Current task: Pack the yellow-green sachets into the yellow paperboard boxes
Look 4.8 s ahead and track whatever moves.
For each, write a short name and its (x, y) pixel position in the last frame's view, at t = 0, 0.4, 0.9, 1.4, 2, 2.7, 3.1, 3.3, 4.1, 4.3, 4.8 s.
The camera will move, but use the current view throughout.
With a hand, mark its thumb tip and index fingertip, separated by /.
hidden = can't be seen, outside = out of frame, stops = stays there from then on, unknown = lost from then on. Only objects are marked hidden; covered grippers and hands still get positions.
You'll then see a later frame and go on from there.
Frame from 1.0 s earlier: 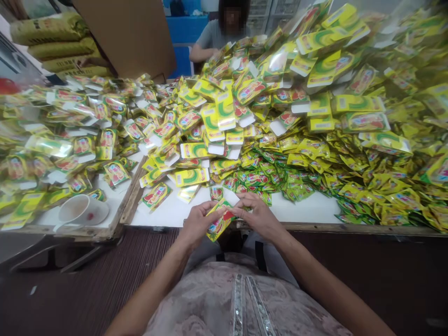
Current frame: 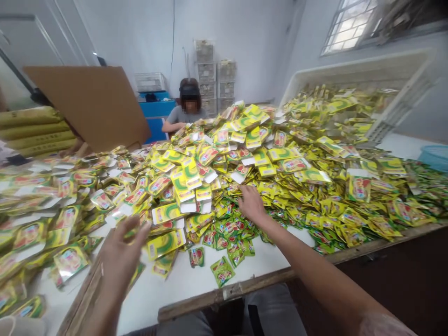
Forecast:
yellow paperboard box: (166, 244) (166, 244) (166, 244) (166, 244) (166, 244) (170, 240) (207, 276) (209, 277) (212, 282) stops
yellow-green sachets: hidden (235, 199) (241, 247) (231, 260) (217, 272) (233, 253) (225, 246) (225, 246) (221, 254) hidden hidden
right hand: (242, 198)/(236, 189) (236, 200)/(232, 199) (241, 250)/(241, 236) (233, 258)/(234, 246) (219, 268)/(218, 257) (225, 250)/(224, 244) (222, 250)/(219, 246) (220, 251)/(220, 247) (221, 255)/(223, 253) (222, 258)/(221, 258) (217, 267)/(215, 256)

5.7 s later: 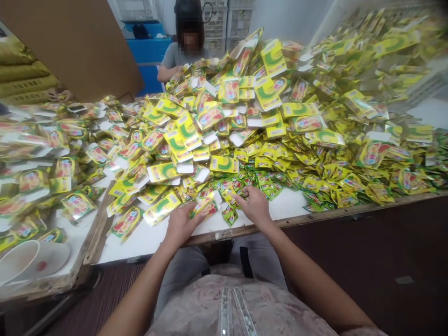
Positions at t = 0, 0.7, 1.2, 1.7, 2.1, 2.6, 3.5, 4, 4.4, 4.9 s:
yellow paperboard box: (204, 205) (204, 218) (198, 218) (198, 218) (197, 221) (201, 220) (198, 229) hidden hidden hidden
yellow paperboard box: (162, 207) (162, 207) (162, 207) (162, 207) (162, 207) (162, 207) (162, 207) (162, 207) (165, 204) (187, 206)
yellow-green sachet: (230, 194) (222, 205) hidden hidden hidden hidden hidden hidden hidden hidden
green sachet: (230, 215) (230, 215) (226, 213) (228, 207) (210, 206) (207, 205) hidden hidden hidden hidden
green sachet: hidden hidden hidden hidden hidden hidden (234, 207) (234, 207) (234, 207) (225, 205)
left hand: (204, 212)/(200, 206) (203, 217)/(202, 212) (195, 214)/(194, 210) (196, 214)/(195, 211) (195, 215)/(196, 211) (200, 217)/(201, 211) (204, 222)/(203, 211) unknown
right hand: (231, 197)/(236, 197) (224, 206)/(219, 203) (228, 214)/(234, 210) (232, 209)/(230, 209) (217, 207)/(223, 203) (215, 206)/(221, 208) (202, 221)/(202, 221) (230, 190)/(226, 185) (231, 189)/(224, 187) (223, 201)/(228, 195)

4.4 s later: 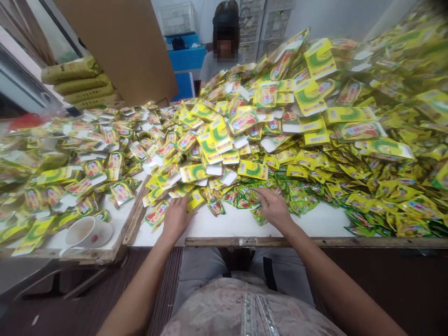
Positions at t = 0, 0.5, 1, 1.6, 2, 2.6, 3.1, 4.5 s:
yellow paperboard box: (193, 201) (214, 206) (218, 217) (199, 230) (182, 221) (211, 221) (227, 220) (229, 224)
green sachet: (259, 215) (252, 210) (243, 221) (220, 222) hidden hidden hidden hidden
yellow sachet: hidden hidden hidden hidden (214, 185) (232, 210) (246, 209) (249, 212)
left hand: (196, 210)/(191, 193) (217, 208)/(205, 197) (221, 219)/(207, 200) (203, 226)/(203, 215) (184, 216)/(182, 209) (214, 214)/(212, 207) (226, 212)/(224, 205) (231, 218)/(227, 209)
right hand: (258, 195)/(250, 192) (250, 207)/(254, 201) (242, 216)/(244, 213) (218, 209)/(220, 203) (221, 195)/(215, 191) (240, 210)/(239, 202) (248, 205)/(253, 207) (253, 203)/(259, 210)

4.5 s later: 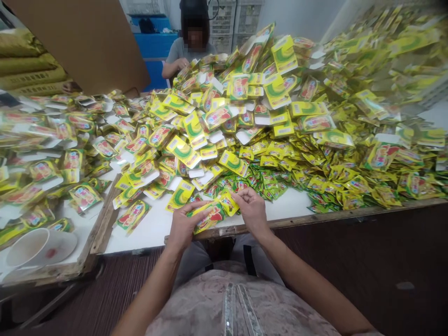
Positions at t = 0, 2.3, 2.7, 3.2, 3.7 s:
yellow paperboard box: (234, 162) (235, 163) (216, 203) (202, 206) (212, 208)
yellow sachet: hidden hidden hidden (250, 159) (252, 183)
left hand: (210, 211)/(206, 202) (126, 177)/(100, 162) (209, 206)/(213, 202) (202, 210)/(198, 204) (210, 205)/(210, 204)
right hand: (230, 193)/(236, 200) (240, 177)/(243, 162) (228, 198)/(224, 189) (251, 164)/(246, 160) (246, 186)/(247, 180)

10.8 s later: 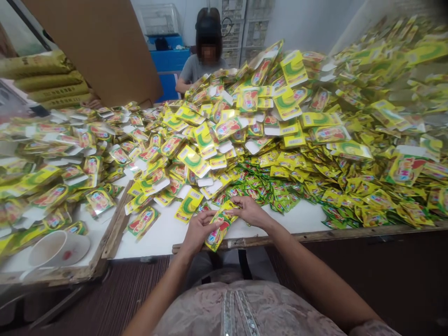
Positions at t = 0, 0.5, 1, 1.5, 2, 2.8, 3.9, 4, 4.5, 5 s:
yellow paperboard box: (190, 205) (190, 205) (190, 205) (190, 205) (193, 204) (196, 215) (211, 240) (213, 242) (210, 241) (209, 231)
green sachet: hidden hidden hidden hidden (240, 207) (221, 215) (228, 222) (228, 224) hidden hidden

